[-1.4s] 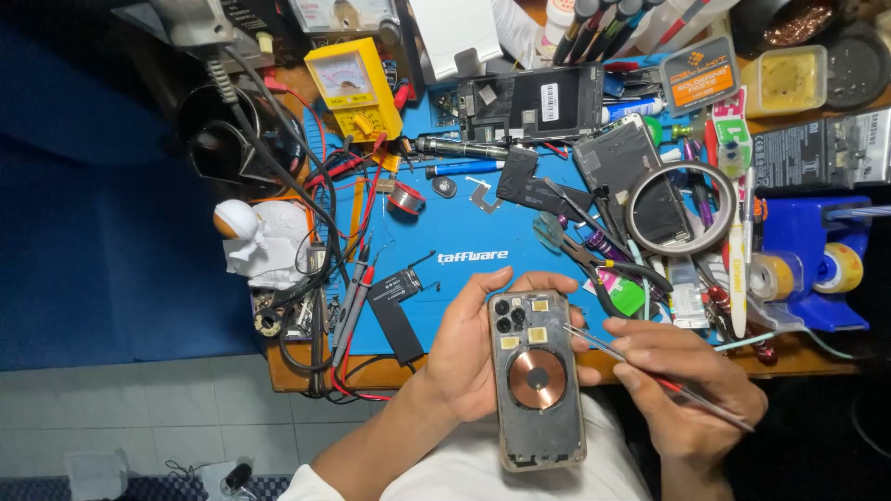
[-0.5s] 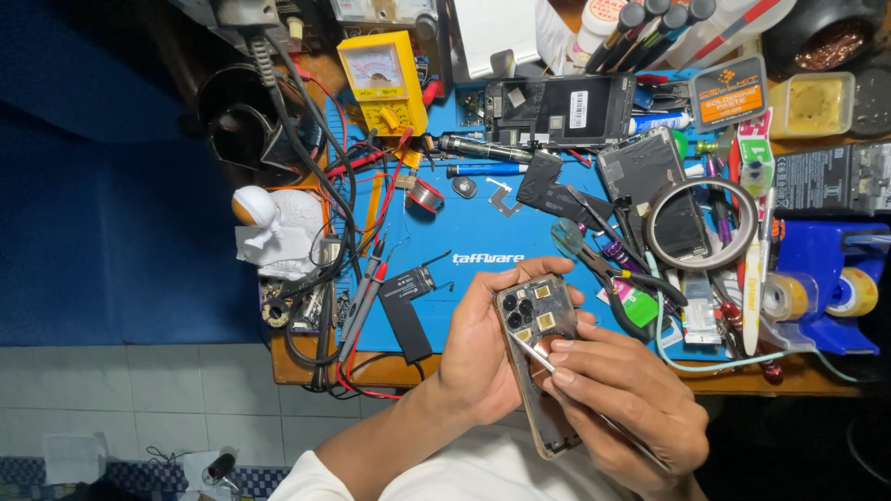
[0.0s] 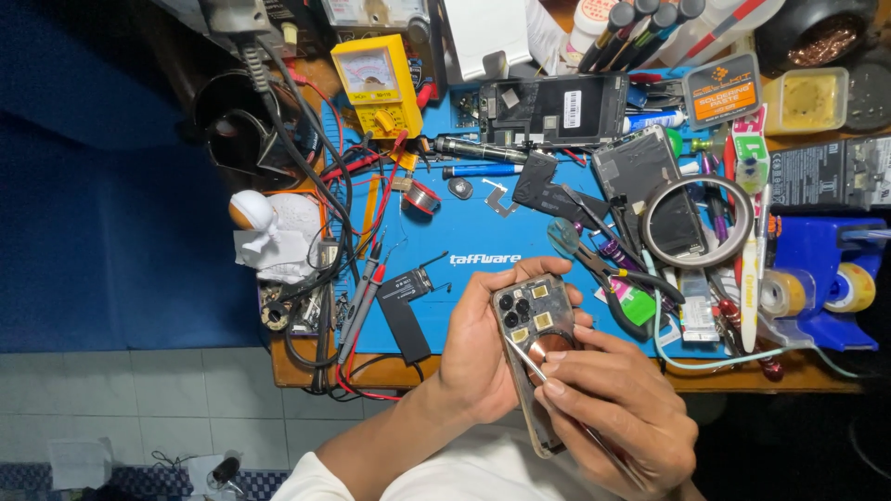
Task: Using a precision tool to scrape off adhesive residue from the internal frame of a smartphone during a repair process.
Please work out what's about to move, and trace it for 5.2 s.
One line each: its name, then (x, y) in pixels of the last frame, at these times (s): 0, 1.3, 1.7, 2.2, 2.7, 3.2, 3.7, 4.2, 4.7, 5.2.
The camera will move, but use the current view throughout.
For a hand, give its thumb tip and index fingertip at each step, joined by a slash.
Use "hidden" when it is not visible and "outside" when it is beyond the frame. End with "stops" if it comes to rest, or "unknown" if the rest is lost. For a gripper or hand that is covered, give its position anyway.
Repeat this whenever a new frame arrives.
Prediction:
precision knife with red and silver handle: (578, 415) (568, 408) (575, 418) (577, 429) (576, 427) (580, 431) (568, 435) (559, 438) stops
left hand: (512, 269)/(566, 269) (506, 277)/(557, 273) (505, 276)/(558, 273) (510, 276)/(561, 276) (519, 283)/(572, 286) (507, 276)/(562, 277) (507, 275)/(561, 275) (500, 281)/(552, 272) (494, 280)/(544, 272) (493, 288)/(542, 277)
right hand: (540, 400)/(548, 386) (532, 383)/(543, 385) (537, 398)/(547, 390) (539, 414)/(546, 405) (536, 403)/(545, 389) (538, 409)/(553, 407) (530, 419)/(540, 408) (524, 413)/(523, 400) (522, 414)/(527, 400) (523, 413)/(529, 404)

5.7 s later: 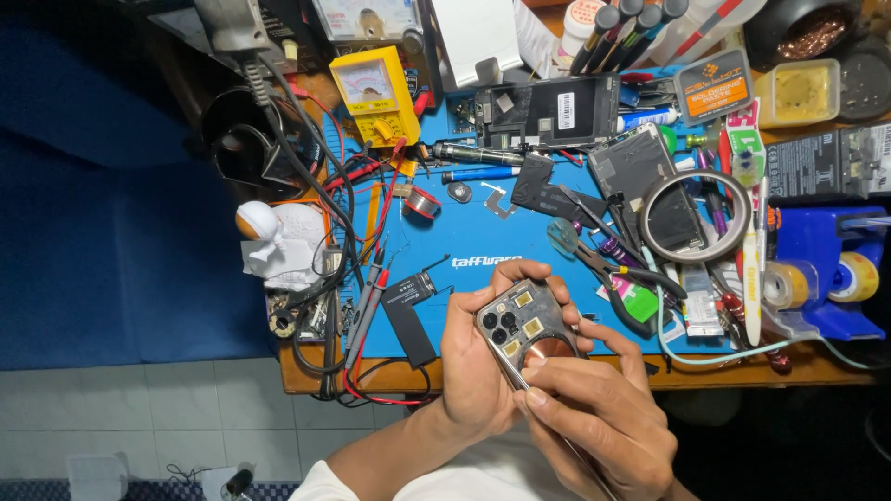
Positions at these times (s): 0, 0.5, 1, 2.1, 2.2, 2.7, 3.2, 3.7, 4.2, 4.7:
smartphone frame with copper coil: (548, 365) (549, 362) (549, 363) (543, 357) (543, 358) (538, 337) (536, 324) (651, 265) (572, 305) (545, 305)
precision knife with red and silver handle: (560, 430) (563, 432) (566, 432) (584, 441) (590, 434) (598, 440) (631, 422) (794, 401) (675, 417) (640, 387)
left hand: (492, 290)/(542, 276) (494, 286)/(543, 273) (494, 288)/(544, 275) (486, 284)/(528, 269) (485, 285)/(530, 267) (477, 260)/(521, 244) (472, 247)/(515, 222) (500, 286)/(491, 237) (623, 328)/(566, 221) (571, 305)/(537, 200)
right hand: (519, 407)/(529, 401) (524, 411)/(533, 403) (525, 407)/(537, 405) (531, 424)/(542, 420) (533, 415)/(548, 407) (530, 445)/(549, 420) (548, 441)/(591, 411) (725, 332)/(776, 368) (618, 379)/(657, 413) (589, 381)/(622, 370)

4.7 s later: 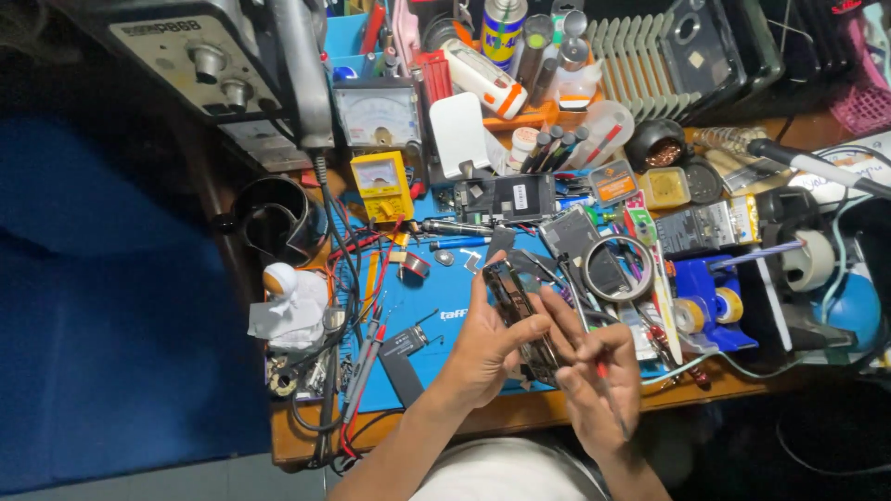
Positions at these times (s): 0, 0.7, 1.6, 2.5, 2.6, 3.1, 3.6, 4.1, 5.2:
smartphone frame with copper coil: (522, 321) (489, 341) (671, 312) (597, 220) (573, 244) (534, 286) (530, 291) (529, 298) (526, 300)
precision knife with red and silver handle: (600, 367) (638, 384) (674, 404) (618, 307) (607, 324) (584, 345) (583, 353) (582, 360) (579, 365)
left hand: (541, 315)/(504, 252) (497, 330)/(512, 259) (481, 274)/(516, 274) (499, 342)/(564, 347) (483, 304)/(495, 295) (528, 315)/(505, 281) (499, 296)/(496, 289) (504, 312)/(501, 289) (513, 323)/(484, 281)
right hand: (564, 369)/(586, 359) (582, 353)/(599, 348) (635, 384)/(641, 292) (555, 261)/(609, 289) (539, 291)/(597, 312) (523, 323)/(570, 329) (513, 335)/(573, 346) (515, 341)/(564, 319) (518, 344)/(572, 363)

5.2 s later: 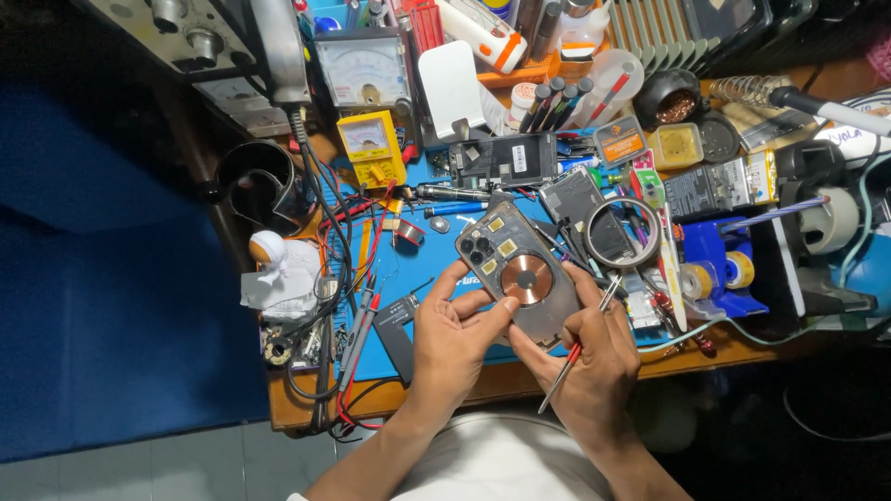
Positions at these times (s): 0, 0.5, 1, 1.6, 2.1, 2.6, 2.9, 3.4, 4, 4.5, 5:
smartphone frame with copper coil: (525, 278) (520, 286) (499, 334) (516, 392) stops
precision knife with red and silver handle: (578, 347) (584, 352) (655, 372) (618, 342) (620, 352) stops
left hand: (510, 301)/(482, 257) (411, 261)/(493, 247) (427, 260)/(504, 240) (491, 290)/(571, 304) stops
right hand: (515, 324)/(571, 345) (505, 335)/(577, 353) (691, 393)/(650, 323) (575, 342)/(593, 326) (571, 355)/(587, 341) (570, 356)/(584, 343) (573, 358)/(586, 343) (566, 358)/(578, 347) (571, 357)/(583, 347) stops

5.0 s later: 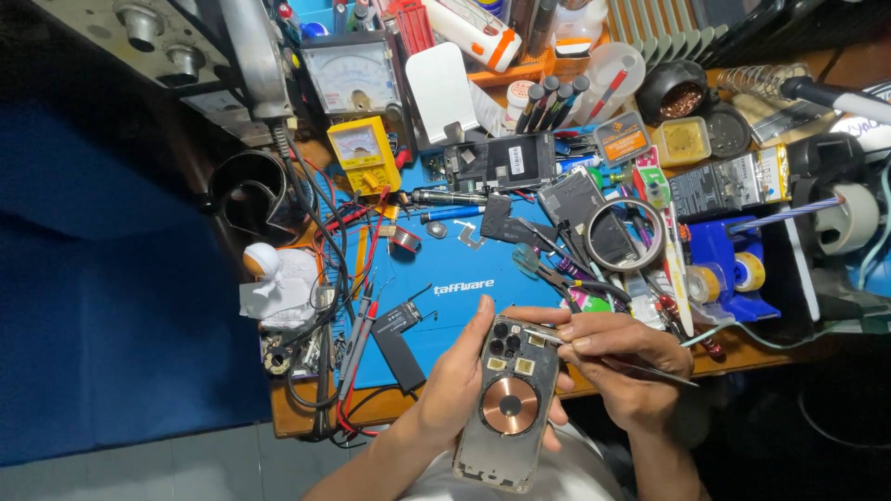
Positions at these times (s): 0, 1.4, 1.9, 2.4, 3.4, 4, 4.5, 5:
precision knife with red and silver handle: (613, 359) (618, 363) (618, 364) (620, 364) (614, 366) (612, 371) (623, 378) (621, 365)
left hand: (491, 301)/(571, 316) (496, 297)/(575, 314) (495, 298)/(574, 314) (498, 298)/(576, 314) (496, 297)/(573, 311) (497, 299)/(570, 313) (514, 303)/(586, 315) (515, 308)/(580, 353)

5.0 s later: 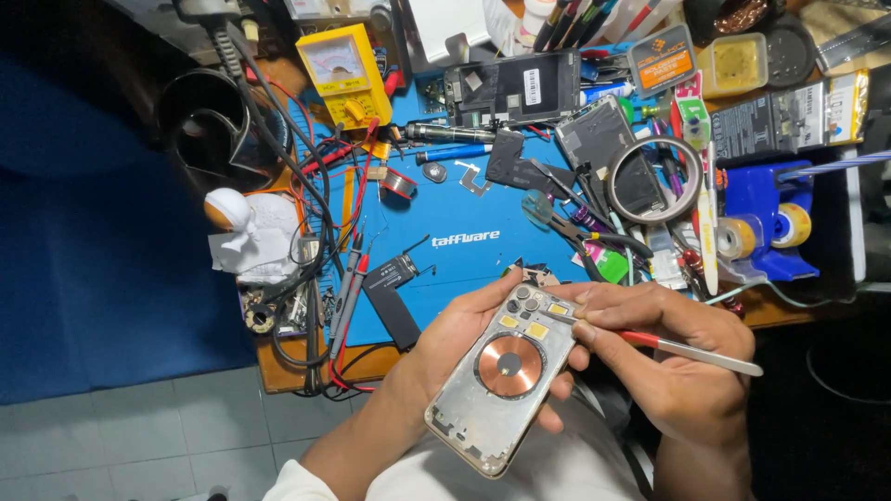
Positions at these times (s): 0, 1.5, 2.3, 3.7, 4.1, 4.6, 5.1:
smartphone frame with copper coil: (507, 376) (509, 387) (517, 403) (507, 388) (510, 388) (518, 379) (526, 366)
precision knife with red and silver handle: (650, 341) (651, 361) (662, 389) (643, 364) (645, 357) (672, 344) (641, 344)
left hand: (522, 265)/(595, 318) (513, 264)/(604, 283) (517, 274)/(619, 293) (500, 268)/(591, 280) (502, 269)/(591, 278) (494, 269)/(585, 271) (499, 277)/(570, 271)
right hand: (575, 327)/(592, 329) (571, 344)/(590, 335) (582, 370)/(606, 360) (576, 358)/(595, 351) (576, 349)/(598, 344) (631, 338)/(622, 306) (555, 323)/(614, 321)

